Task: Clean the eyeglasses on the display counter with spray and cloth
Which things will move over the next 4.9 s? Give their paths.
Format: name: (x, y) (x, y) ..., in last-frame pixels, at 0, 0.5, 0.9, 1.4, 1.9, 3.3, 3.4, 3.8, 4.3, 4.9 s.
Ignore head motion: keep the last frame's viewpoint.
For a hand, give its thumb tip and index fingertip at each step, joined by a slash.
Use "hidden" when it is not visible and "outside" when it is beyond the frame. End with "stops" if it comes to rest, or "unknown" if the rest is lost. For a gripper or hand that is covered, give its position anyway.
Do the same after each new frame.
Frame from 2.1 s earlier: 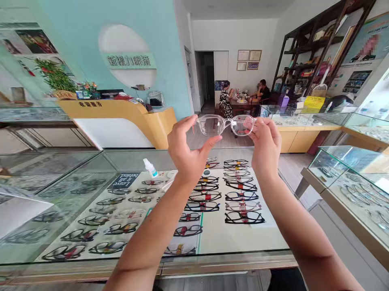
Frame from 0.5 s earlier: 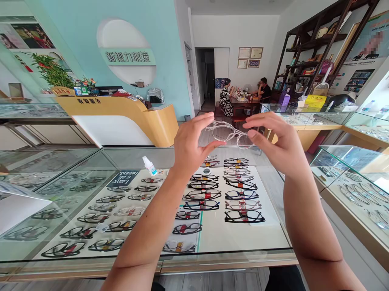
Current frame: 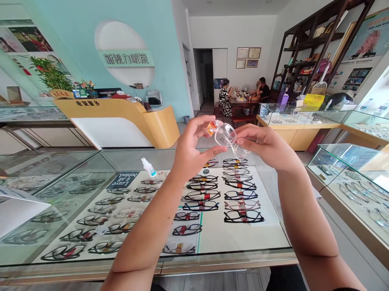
clear-framed eyeglasses: (231, 139) (230, 136) (221, 130) (218, 140) (209, 160) (205, 161) stops
dark red eyeglasses with yellow tag: (211, 162) (211, 162) (211, 162) (211, 162) (211, 162) (212, 162) (213, 160) (222, 148) (236, 208) (226, 179)
left hand: (229, 149)/(215, 118) (220, 138)/(204, 110) (228, 136)/(226, 143) (215, 144)/(214, 145) (206, 173)/(206, 170) (206, 164)/(206, 165) (206, 162)/(207, 162) (216, 141)/(214, 142) (222, 168)/(218, 166) (219, 168)/(217, 166)
right hand: (234, 140)/(232, 144) (232, 137)/(232, 140) (227, 138)/(220, 138) (226, 144)/(238, 156) (230, 147)/(224, 150) (226, 154)/(221, 163) (226, 150)/(224, 159) (233, 134)/(247, 156) (223, 169)/(224, 170) (235, 161)/(233, 163)

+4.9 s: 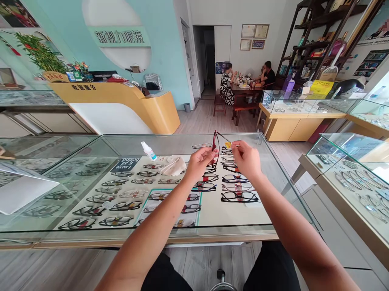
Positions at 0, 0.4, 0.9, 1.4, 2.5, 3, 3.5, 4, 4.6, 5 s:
dark red eyeglasses with yellow tag: (216, 150) (218, 152) (221, 153) (214, 152) (214, 155) (211, 157) (214, 155) (216, 155) hidden hidden
small white spray bottle: (149, 151) (149, 151) (149, 151) (149, 151) (149, 151) (150, 150) (151, 150) (189, 148) (203, 155) (201, 156)
left hand: (216, 152)/(215, 151) (218, 153)/(217, 154) (223, 158)/(219, 157) (216, 152)/(213, 152) (219, 157)/(212, 153) (160, 140)/(149, 137) (159, 150)/(151, 149) (175, 132)/(191, 148) (203, 144)/(208, 156) (197, 143)/(204, 159)
right hand: (232, 146)/(230, 148) (234, 143)/(238, 140) (224, 152)/(231, 139) (231, 153)/(228, 147) (215, 163)/(212, 158) (221, 156)/(218, 157) (221, 154)/(218, 159) (221, 153)/(218, 161) (216, 157)/(210, 165) (214, 158)/(208, 168)

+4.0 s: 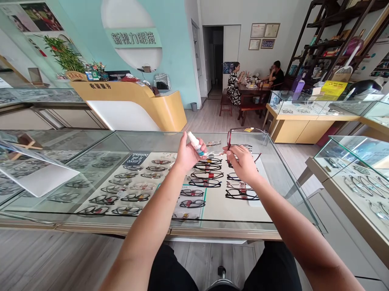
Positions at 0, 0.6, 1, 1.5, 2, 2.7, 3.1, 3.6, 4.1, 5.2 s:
dark red eyeglasses with yellow tag: (229, 145) (222, 151) (221, 153) (220, 154) (220, 154) (227, 149) (230, 147) stops
small white spray bottle: (196, 145) (210, 152) (209, 152) (208, 152) (209, 152) (219, 153) (205, 151) (168, 141) (165, 145) (166, 146)
left hand: (185, 129)/(199, 145) (210, 141)/(214, 153) (205, 140)/(211, 156) (207, 142)/(212, 159) (209, 144)/(212, 157) (218, 153)/(214, 164) (205, 139)/(210, 156) (176, 140)/(172, 140) (172, 147)/(167, 144) (183, 151)/(180, 151)
right hand: (227, 151)/(224, 158) (222, 154)/(216, 162) (221, 154)/(215, 164) stops

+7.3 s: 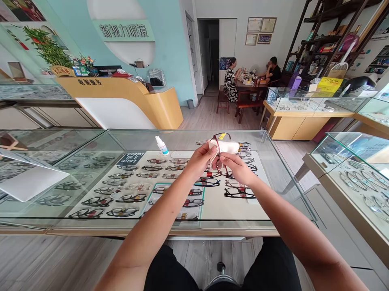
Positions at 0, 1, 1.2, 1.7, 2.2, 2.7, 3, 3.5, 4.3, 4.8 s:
dark red eyeglasses with yellow tag: (218, 154) (216, 155) (218, 153) (217, 154) (215, 154) (220, 154) (219, 154) (215, 156) (217, 156) (230, 144)
left hand: (218, 147)/(218, 152) (212, 143)/(209, 154) (213, 146)/(214, 149) (221, 154)/(213, 149) (211, 142)/(207, 154) (220, 155)/(215, 148) (221, 154)/(215, 149) (220, 150)/(211, 153) (219, 149)/(211, 154) (208, 141)/(212, 144)
right hand: (218, 155)/(217, 170) (217, 157)/(215, 171) (221, 154)/(218, 168) (218, 155)/(214, 168) (216, 157)/(212, 170) (220, 154)/(216, 166) (220, 155)/(216, 167) (216, 158)/(213, 171) (216, 159)/(216, 173) (233, 144)/(223, 154)

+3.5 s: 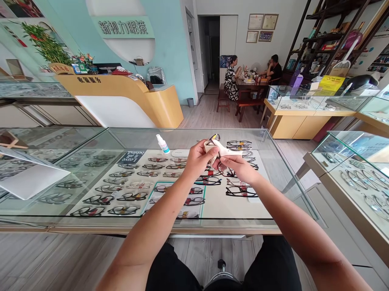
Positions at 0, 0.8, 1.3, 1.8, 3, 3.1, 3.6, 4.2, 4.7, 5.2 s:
dark red eyeglasses with yellow tag: (217, 154) (219, 155) (232, 143) (227, 145) (226, 147) (226, 147) (229, 144) (227, 147) stops
beige cleaning cloth: (221, 150) (223, 151) (218, 148) (226, 165) (222, 164) (222, 166) (228, 162) (223, 165) (227, 164) (224, 165)
left hand: (222, 149)/(212, 152) (221, 148)/(213, 153) (209, 139)/(213, 143) (224, 152)/(228, 152) (233, 159)/(226, 159) (229, 154)/(225, 160) (231, 164)/(234, 151) (224, 151)/(224, 162) (233, 167)/(230, 159) (222, 151)/(224, 161)
right hand: (218, 157)/(215, 170) (218, 158)/(218, 172) (235, 143)/(224, 153) (229, 147)/(217, 153) (227, 148)/(215, 152) (226, 149)/(214, 153) (232, 145)/(225, 153) (227, 148)/(216, 153) stops

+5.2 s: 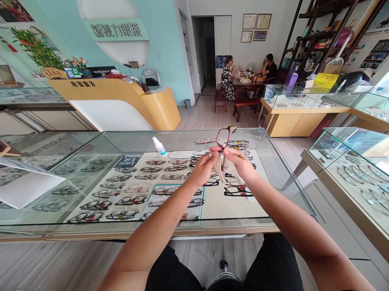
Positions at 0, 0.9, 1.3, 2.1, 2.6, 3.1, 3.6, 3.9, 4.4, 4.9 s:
dark red eyeglasses with yellow tag: (223, 148) (238, 139) (237, 141) (225, 154) (222, 132) (220, 94) (226, 91) (228, 90) stops
beige cleaning cloth: (221, 166) (168, 138) (178, 164) (167, 161) stops
left hand: (218, 152)/(221, 161) (170, 132)/(172, 134) (182, 154)/(178, 153) (220, 157)/(214, 138) (215, 134)/(201, 113) (213, 104)/(181, 81) (219, 104)/(193, 84) (216, 102)/(197, 79) (218, 104)/(197, 76) (219, 104)/(199, 78)
right hand: (222, 150)/(214, 154) (240, 137)/(234, 145) (239, 143)/(234, 151) (229, 158)/(227, 168) (241, 131)/(237, 129) (244, 105)/(253, 83) (247, 102)/(253, 84) (247, 101)/(255, 82) (246, 104)/(253, 82) (245, 104)/(253, 84)

